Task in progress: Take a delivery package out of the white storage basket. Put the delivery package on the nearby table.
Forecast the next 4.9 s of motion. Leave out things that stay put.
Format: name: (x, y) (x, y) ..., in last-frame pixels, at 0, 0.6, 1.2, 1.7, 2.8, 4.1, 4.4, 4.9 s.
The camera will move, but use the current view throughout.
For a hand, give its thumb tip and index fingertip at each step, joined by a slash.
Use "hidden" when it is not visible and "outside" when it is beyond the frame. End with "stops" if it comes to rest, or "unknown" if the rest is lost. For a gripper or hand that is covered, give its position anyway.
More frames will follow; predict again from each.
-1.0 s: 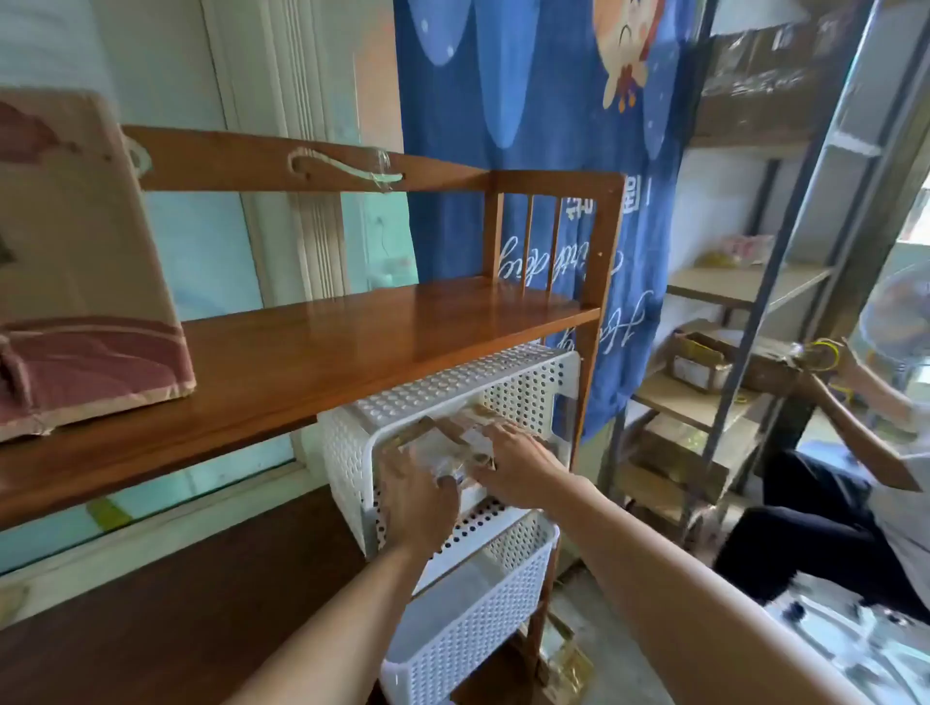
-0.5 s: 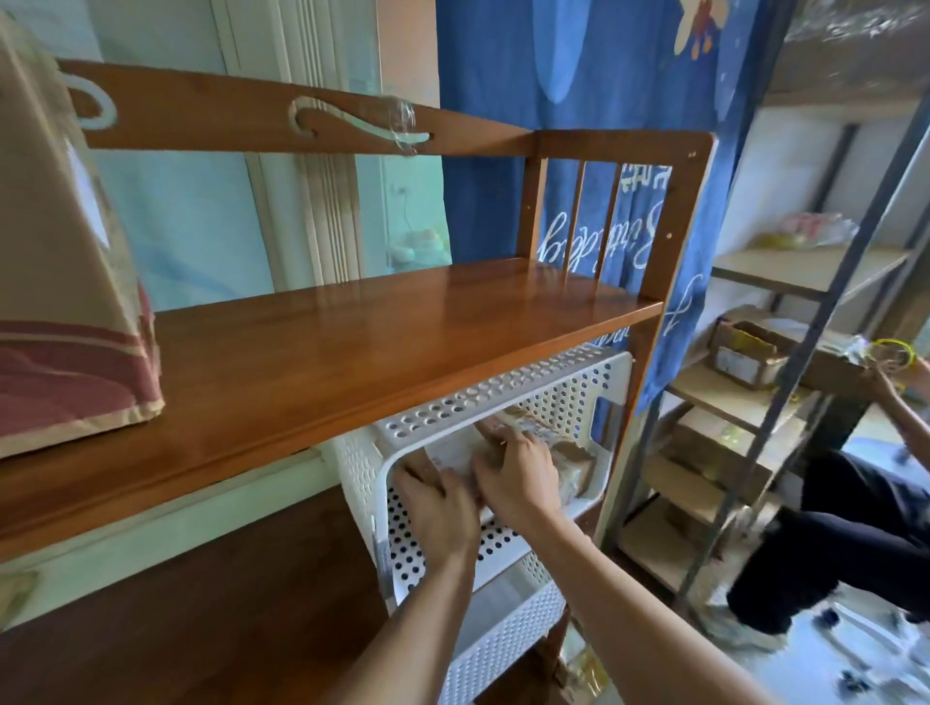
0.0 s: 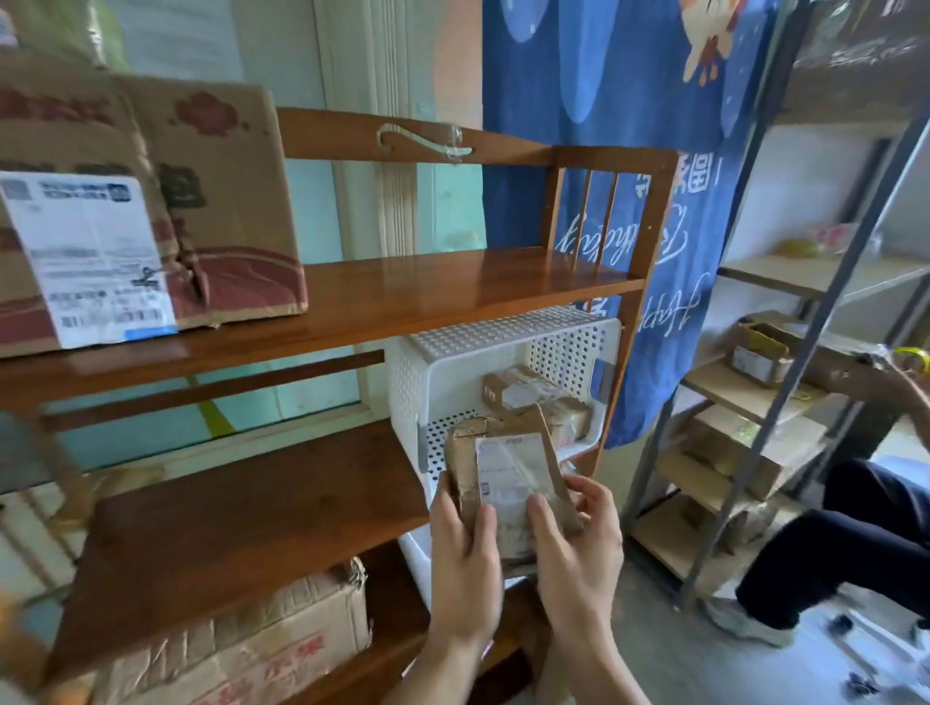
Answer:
crumpled brown package with large white label: (507, 484) outside hidden hidden hidden hidden hidden hidden
left hand: (488, 497)/(466, 461) outside unknown
right hand: (534, 495)/(556, 482) outside unknown

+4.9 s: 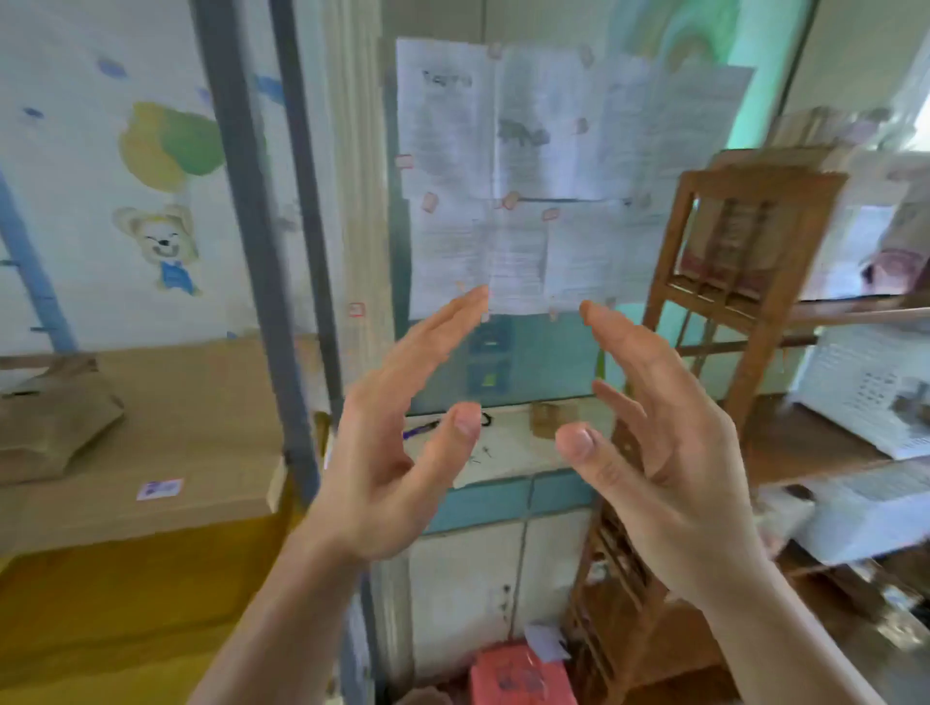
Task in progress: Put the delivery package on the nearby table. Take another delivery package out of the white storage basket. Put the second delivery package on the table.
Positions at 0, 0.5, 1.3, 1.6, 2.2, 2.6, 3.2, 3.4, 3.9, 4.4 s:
rectangular cardboard package with red-printed tape: hidden outside outside outside outside outside outside (903, 417) (750, 429) (644, 479)
left hand: (473, 396)/(479, 311) outside outside outside outside outside outside outside/(895, 391) (737, 482)/(716, 408) (589, 534)/(572, 465)
right hand: (571, 411)/(592, 302) outside outside outside outside outside outside outside (913, 478)/(889, 407) (837, 455)/(727, 425)

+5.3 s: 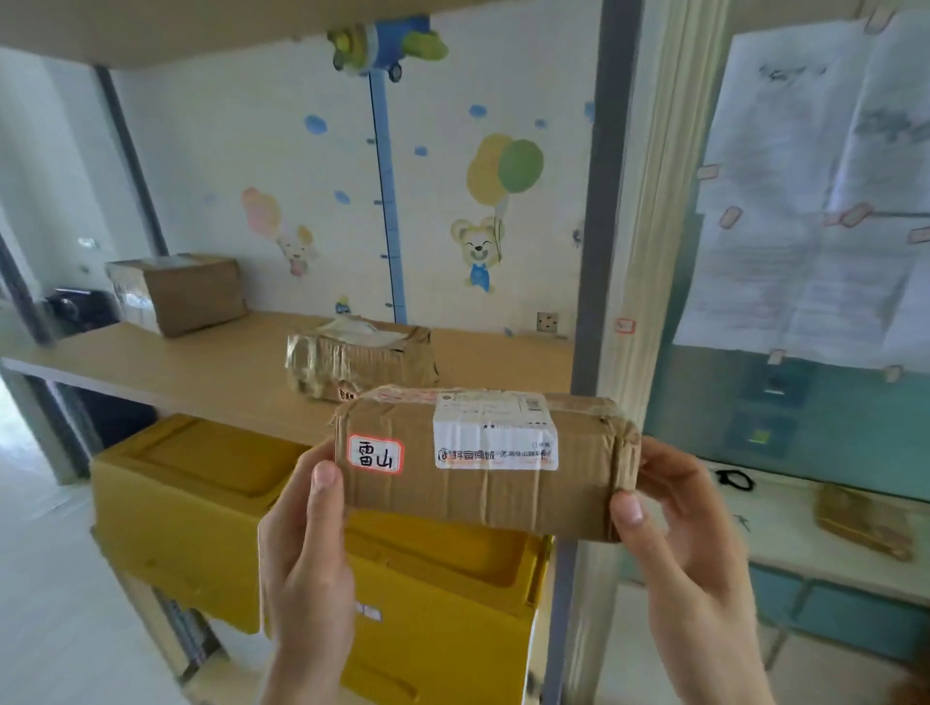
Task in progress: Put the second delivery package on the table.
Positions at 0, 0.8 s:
rectangular cardboard package with red-printed tape: (487, 459) (471, 335)
left hand: (320, 463)/(377, 440) (386, 334)/(420, 304)
right hand: (631, 511)/(614, 444) (529, 354)/(547, 295)

